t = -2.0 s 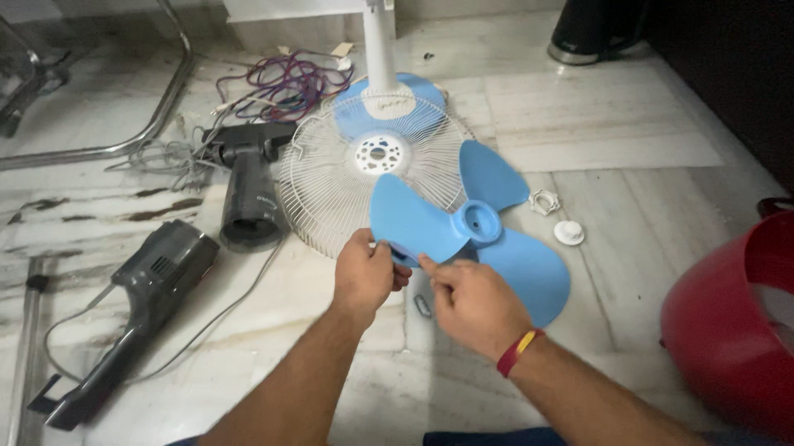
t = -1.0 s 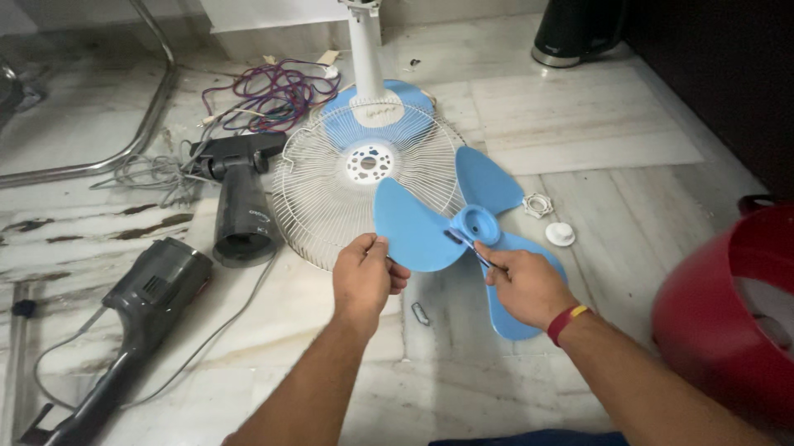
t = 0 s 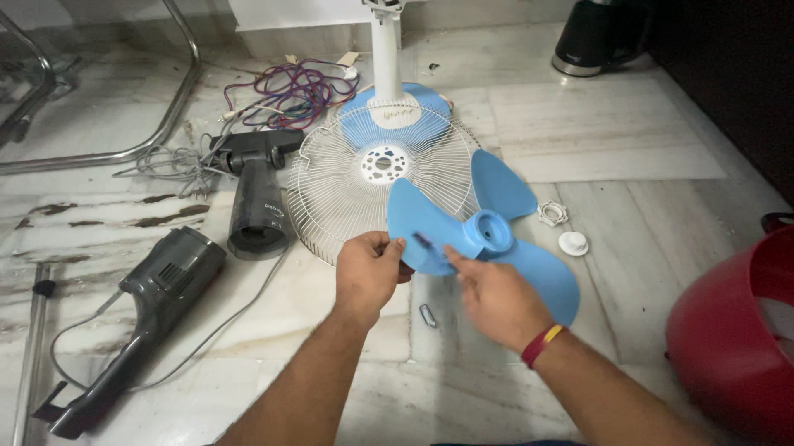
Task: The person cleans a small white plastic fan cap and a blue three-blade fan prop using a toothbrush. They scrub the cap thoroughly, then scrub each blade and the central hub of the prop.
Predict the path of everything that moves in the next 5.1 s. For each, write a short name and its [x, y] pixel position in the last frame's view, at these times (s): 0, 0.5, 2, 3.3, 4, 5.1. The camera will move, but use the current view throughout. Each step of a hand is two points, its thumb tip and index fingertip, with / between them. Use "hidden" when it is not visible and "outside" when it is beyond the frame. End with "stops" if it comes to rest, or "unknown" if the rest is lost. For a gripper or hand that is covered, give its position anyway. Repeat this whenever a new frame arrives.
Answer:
blue three-blade fan prop: [486, 237] [487, 236] [481, 233] [470, 234] stops
blue-purple toothbrush: [439, 253] [423, 259] [433, 269] [444, 270] [444, 274] [425, 280]
left hand: [402, 239]/[407, 248] [388, 235]/[402, 236] [391, 242]/[402, 230] [400, 257]/[383, 225] [406, 262]/[383, 226] [387, 248]/[387, 234]
right hand: [467, 282]/[448, 255] [451, 283]/[426, 256] [461, 287]/[447, 274] [457, 293]/[451, 284] [455, 301]/[451, 295] [432, 306]/[436, 317]

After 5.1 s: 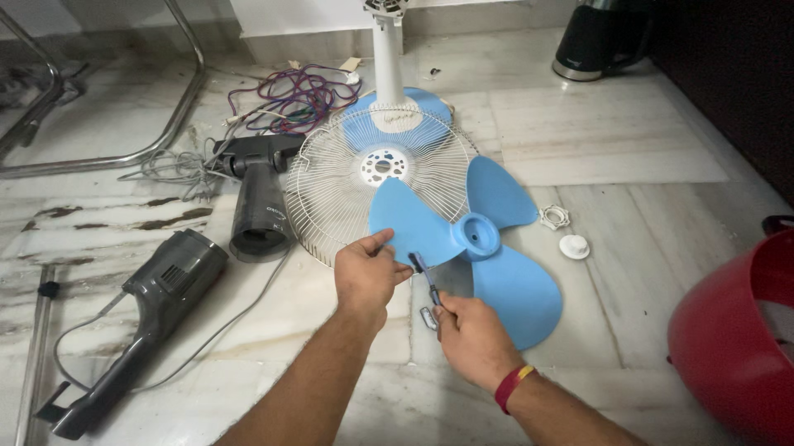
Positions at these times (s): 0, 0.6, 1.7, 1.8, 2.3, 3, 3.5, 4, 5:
blue three-blade fan prop: [475, 237] [476, 235] [473, 233] [474, 233] [481, 229] [484, 241] [488, 248] stops
blue-purple toothbrush: [428, 281] [486, 266] [460, 265] [473, 260] [438, 269] [482, 260] [469, 260] [478, 258] [416, 265]
left hand: [390, 250]/[391, 236] [401, 262]/[396, 229] [403, 254]/[397, 232] [408, 255]/[402, 233] [412, 257]/[406, 236] [410, 266]/[384, 243] [405, 255]/[403, 246] [394, 251]/[400, 244] [393, 249]/[410, 245]
right hand: [435, 307]/[439, 318] [494, 286]/[488, 283] [472, 297]/[464, 262] [484, 291]/[478, 257] [452, 299]/[442, 265] [502, 284]/[482, 255] [485, 292]/[467, 259] [495, 286]/[484, 262] [440, 302]/[418, 262]

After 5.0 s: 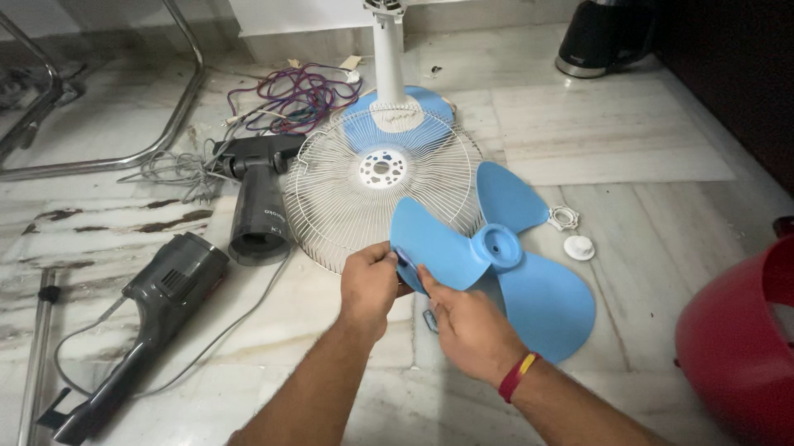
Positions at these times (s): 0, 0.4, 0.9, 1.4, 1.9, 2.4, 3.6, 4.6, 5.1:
blue three-blade fan prop: [494, 249] [494, 253] [498, 256] [510, 257] [509, 261] [522, 269] [519, 274] [495, 270] [497, 266]
blue-purple toothbrush: [416, 269] [471, 259] [473, 258] [437, 259] [431, 264] [457, 241] [444, 253] [479, 265] [466, 257]
left hand: [392, 252]/[409, 248] [398, 260]/[408, 251] [407, 269]/[410, 251] [423, 269]/[422, 266] [413, 263]/[413, 258] [430, 269]/[428, 268] [422, 271]/[421, 266] [406, 247]/[403, 238] [411, 245]/[404, 232]
right hand: [440, 306]/[418, 265] [480, 288]/[470, 262] [484, 282]/[472, 260] [458, 289]/[442, 260] [441, 285]/[423, 257] [473, 266]/[455, 234] [464, 274]/[445, 250] [496, 283]/[483, 265] [478, 275]/[457, 248]

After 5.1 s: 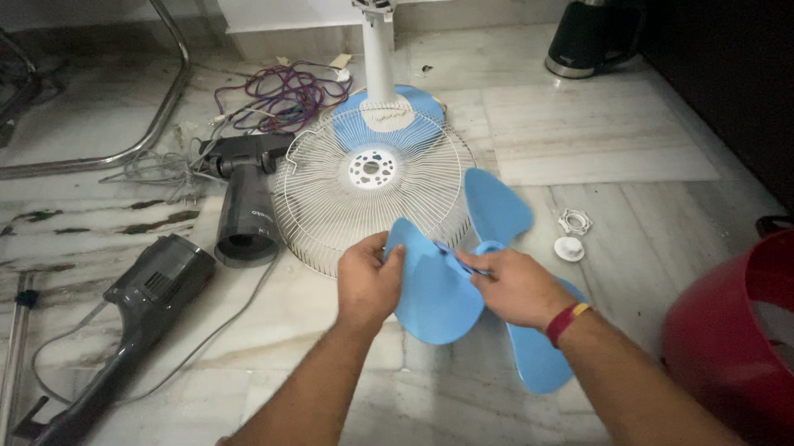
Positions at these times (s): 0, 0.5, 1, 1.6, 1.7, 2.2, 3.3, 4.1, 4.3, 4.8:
blue three-blade fan prop: [488, 266] [478, 259] [475, 257] [462, 200] [457, 199] [440, 197] [395, 150] [424, 157] [448, 175] [443, 197]
blue-purple toothbrush: [457, 258] [468, 264] [484, 251] [465, 228] [462, 234] [495, 240] [500, 224] [469, 235] [449, 245] [456, 245]
left hand: [402, 246]/[394, 233] [390, 243]/[386, 234] [389, 245]/[380, 237] [375, 227]/[369, 218] [379, 233]/[367, 224] [414, 263]/[360, 230] [442, 235]/[407, 187] [416, 250]/[418, 211] [417, 257]/[423, 225] [428, 273]/[411, 247]
right hand: [469, 276]/[448, 249] [497, 285]/[470, 267] [498, 265]/[477, 239] [481, 254]/[475, 245] [477, 258]/[471, 263] [465, 274]/[475, 278] [445, 264]/[442, 244] [463, 253]/[460, 262] [464, 267]/[464, 285] [472, 263]/[470, 268]

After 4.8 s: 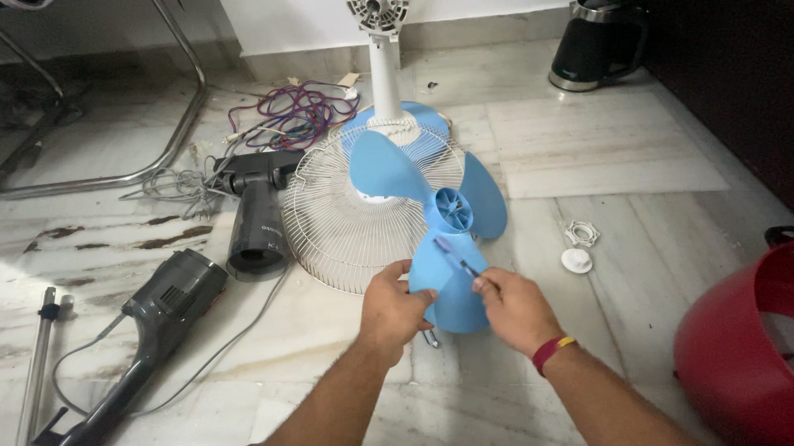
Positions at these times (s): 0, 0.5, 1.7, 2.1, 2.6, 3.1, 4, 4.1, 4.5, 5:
blue-purple toothbrush: [462, 263] [438, 268] [455, 242] [431, 275] [438, 269] [464, 256] [444, 265] [473, 255] [484, 259] [487, 255]
left hand: [434, 291]/[417, 265] [424, 293]/[409, 261] [424, 290]/[409, 266] [418, 289]/[402, 267] [420, 282]/[403, 264] [410, 275]/[403, 267] [416, 280]/[411, 278] [416, 280]/[411, 278] [420, 281]/[411, 276] [429, 295]/[422, 284]
right hand: [477, 281]/[476, 286] [470, 294]/[449, 276] [481, 273]/[459, 245] [462, 304]/[438, 280] [461, 294]/[438, 270] [485, 282]/[469, 257] [469, 292]/[449, 267] [497, 283]/[479, 258] [496, 287]/[489, 260] [512, 288]/[496, 261]

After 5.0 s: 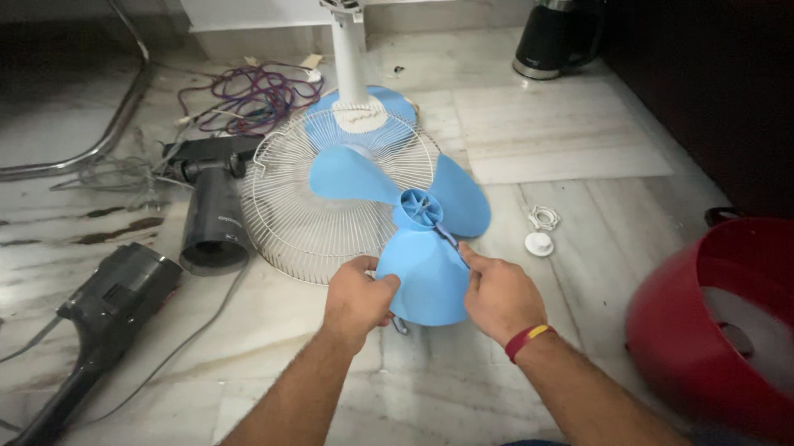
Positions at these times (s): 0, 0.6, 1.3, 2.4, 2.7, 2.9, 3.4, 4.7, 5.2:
blue three-blade fan prop: [419, 214] [427, 221] [434, 218] [427, 222] [427, 221] [426, 220] [423, 215] [408, 205] [406, 198]
blue-purple toothbrush: [452, 240] [410, 255] [430, 240] [427, 248] [426, 234] [418, 243] [430, 238] [454, 236] [446, 243]
left hand: [394, 282]/[387, 272] [419, 291]/[401, 284] [414, 288]/[391, 275] [409, 293]/[389, 298] [405, 290]/[384, 287] [407, 291]/[382, 282] [397, 283]/[379, 271] [365, 258]/[356, 254] [377, 261]/[355, 240]
right hand: [476, 272]/[460, 246] [439, 281]/[415, 256] [463, 269]/[439, 246] [444, 263]/[440, 253] [448, 255]/[433, 241] [448, 262]/[427, 245] [461, 258]/[439, 241] [477, 252]/[473, 246] [466, 264]/[450, 264]

